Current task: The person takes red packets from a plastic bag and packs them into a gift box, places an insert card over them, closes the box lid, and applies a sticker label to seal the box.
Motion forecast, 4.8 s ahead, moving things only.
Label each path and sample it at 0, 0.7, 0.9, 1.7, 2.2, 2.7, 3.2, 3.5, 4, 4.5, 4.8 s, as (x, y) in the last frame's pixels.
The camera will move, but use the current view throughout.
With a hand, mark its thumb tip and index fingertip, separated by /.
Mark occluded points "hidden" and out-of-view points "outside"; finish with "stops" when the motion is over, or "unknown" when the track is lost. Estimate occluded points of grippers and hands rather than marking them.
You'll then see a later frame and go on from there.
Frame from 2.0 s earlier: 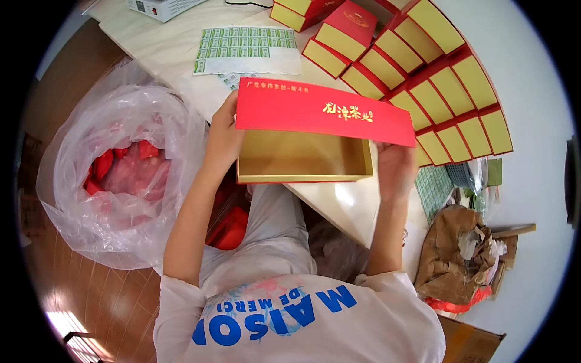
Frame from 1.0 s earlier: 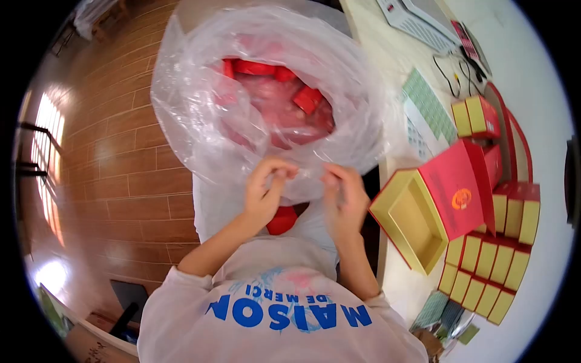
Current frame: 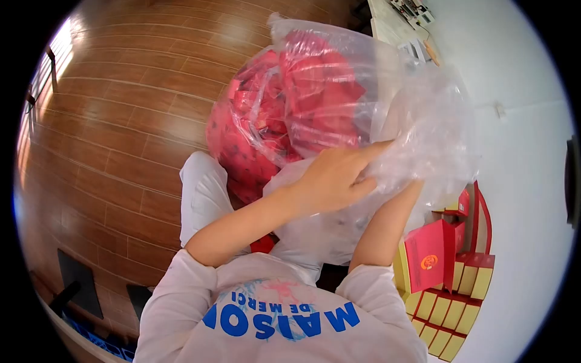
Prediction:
large clear plastic bag of red packets: (359, 123) (335, 162) (327, 155) (330, 160) stops
bunch of red foil packets: hidden hidden hidden (328, 178) (296, 191) (299, 203) (285, 198) (287, 194) (289, 211) (294, 268) (298, 220)
left hand: (368, 177)/(372, 138) (313, 170)/(336, 159) (291, 169)/(292, 163) (294, 182)/(293, 169) (310, 207)/(297, 166) (302, 215)/(300, 173) (303, 195)/(287, 170) (306, 186)/(285, 163) (295, 189)/(294, 182) (305, 269)/(304, 262) (310, 217)/(289, 195)
right hand: (390, 100)/(390, 99) (362, 136)/(355, 128) (361, 113)/(358, 113) (338, 187)/(338, 181) (316, 211)/(325, 196) (307, 203)/(311, 192) (315, 141)/(334, 136) (329, 183)/(342, 172) (312, 157)/(327, 153) (342, 197)/(346, 179) (320, 211)/(314, 198)

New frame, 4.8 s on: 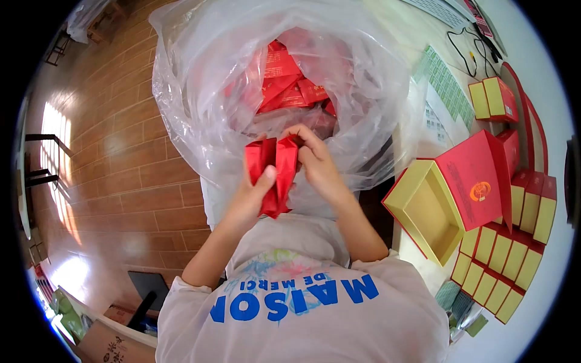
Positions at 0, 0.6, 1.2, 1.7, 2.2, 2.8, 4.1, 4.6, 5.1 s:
bunch of red foil packets: (271, 172) (255, 173) (248, 164) (267, 156) (239, 155) (242, 170) (432, 188) (455, 205) (441, 205)
left hand: (274, 167)/(263, 144) (265, 169)/(255, 147) (247, 154)/(258, 145) (278, 150)/(273, 132) (251, 146)/(235, 129) (272, 169)/(229, 145) (453, 206)/(449, 142) (469, 215)/(474, 180) (465, 189)/(458, 179)
right hand: (295, 153)/(282, 140) (277, 76)/(282, 49) (340, 130)/(336, 124) (293, 144)/(295, 123) (290, 182)/(292, 174) (278, 173)/(298, 177) (425, 228)/(434, 219) (477, 210)/(479, 190) (460, 201)/(461, 186)

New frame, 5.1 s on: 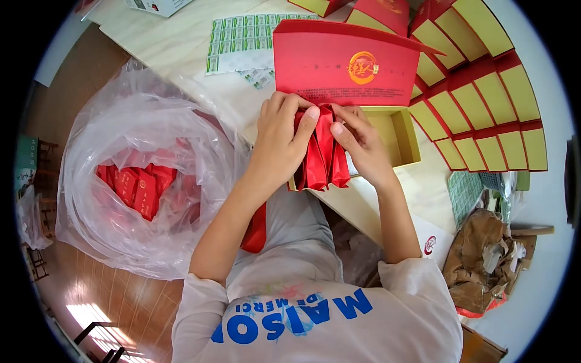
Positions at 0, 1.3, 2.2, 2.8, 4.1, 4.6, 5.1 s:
bunch of red foil packets: (321, 148) (309, 147) stops
bunch of red foil packets: hidden (142, 189) (165, 225) (173, 235) (157, 236) (166, 247) (162, 247)
left hand: (316, 113)/(306, 108) (163, 242)/(159, 232) (154, 223)/(144, 210) (182, 233)/(157, 212) (156, 226)/(162, 214) (159, 241)/(160, 226) (156, 237)/(166, 221)
right hand: (331, 126)/(331, 103) (141, 185)/(142, 174) (183, 222)/(181, 211) (165, 197)/(152, 185) (179, 259)/(172, 254) (128, 189)/(134, 172) (179, 219)/(165, 221)

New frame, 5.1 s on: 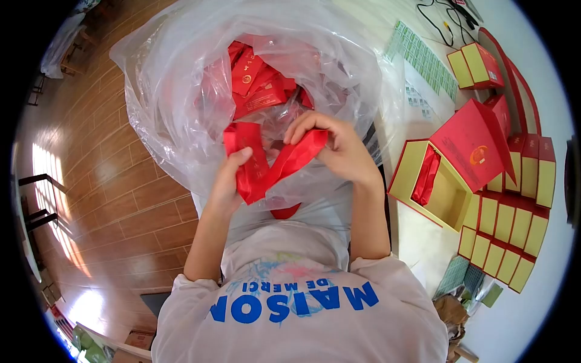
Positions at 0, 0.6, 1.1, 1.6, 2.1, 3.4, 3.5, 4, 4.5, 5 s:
bunch of red foil packets: (249, 162) (257, 159) (245, 163) (240, 159) (344, 149) (448, 197) (448, 196) (443, 192) (429, 182) (440, 185)
left hand: (247, 146)/(260, 138) (280, 166)/(247, 119) (262, 162)/(233, 125) (255, 154)/(225, 122) (378, 155)/(340, 98) (463, 180)/(459, 166) (463, 178)/(460, 166) (454, 170)/(460, 152) (434, 193)/(427, 151) (280, 130)/(289, 113)
right hand: (310, 151)/(299, 142) (268, 154)/(267, 130) (259, 77)/(240, 58) (284, 87)/(284, 83) (414, 153)/(397, 149) (465, 187)/(461, 173) (463, 187)/(461, 172) (455, 184)/(457, 180) (439, 171)/(444, 169) (357, 152)/(359, 142)

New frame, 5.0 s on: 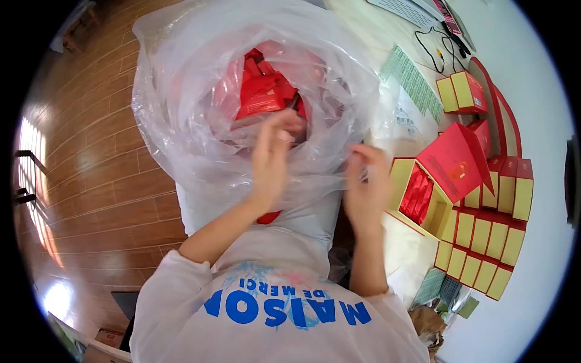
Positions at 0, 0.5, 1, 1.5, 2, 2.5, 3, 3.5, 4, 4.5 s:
bunch of red foil packets: hidden (280, 96) (275, 145) (273, 162) (277, 164) (270, 166) (270, 168) (262, 174) (257, 176) (243, 168)
left hand: (285, 131)/(292, 117) (222, 128)/(238, 116) (284, 158)/(267, 117) (283, 177)/(280, 133) (273, 153)/(283, 158) (255, 156)/(277, 170) (277, 168)/(277, 162) (269, 179)/(268, 173) (245, 180)/(265, 174) (249, 164)/(258, 136)
right hand: (352, 158)/(355, 150) (283, 118)/(284, 97) (293, 154)/(302, 125) (284, 151)/(284, 139) (280, 159)/(289, 116) (273, 166)/(273, 132) (293, 145)/(291, 129) (287, 167)/(289, 152) (274, 170)/(274, 155) (267, 108)/(267, 84)

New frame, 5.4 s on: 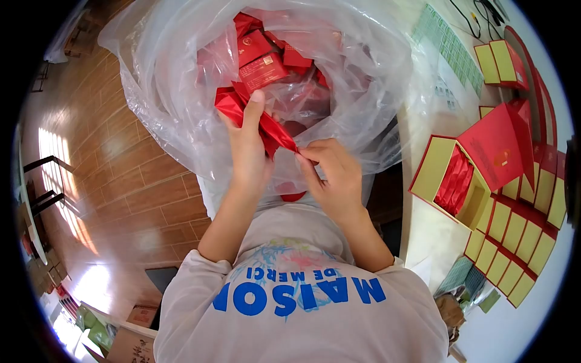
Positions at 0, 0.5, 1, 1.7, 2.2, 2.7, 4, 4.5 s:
bunch of red foil packets: (252, 120) (243, 131) (241, 144) (261, 133) (247, 138) (243, 149) (251, 151) (266, 141)
left hand: (256, 93)/(257, 94) (247, 110)/(241, 100) (265, 130)/(200, 114) (270, 109)/(262, 105) (265, 120)/(209, 102) (259, 138)/(197, 125) (260, 140)/(245, 119) (285, 147)/(260, 107)
right hand: (299, 159)/(304, 150) (297, 161)/(302, 154) (288, 158)/(297, 163) (293, 185)/(287, 172) (293, 164)/(304, 166) (282, 161)/(289, 171) (304, 103)/(310, 82) (309, 146)/(286, 122)

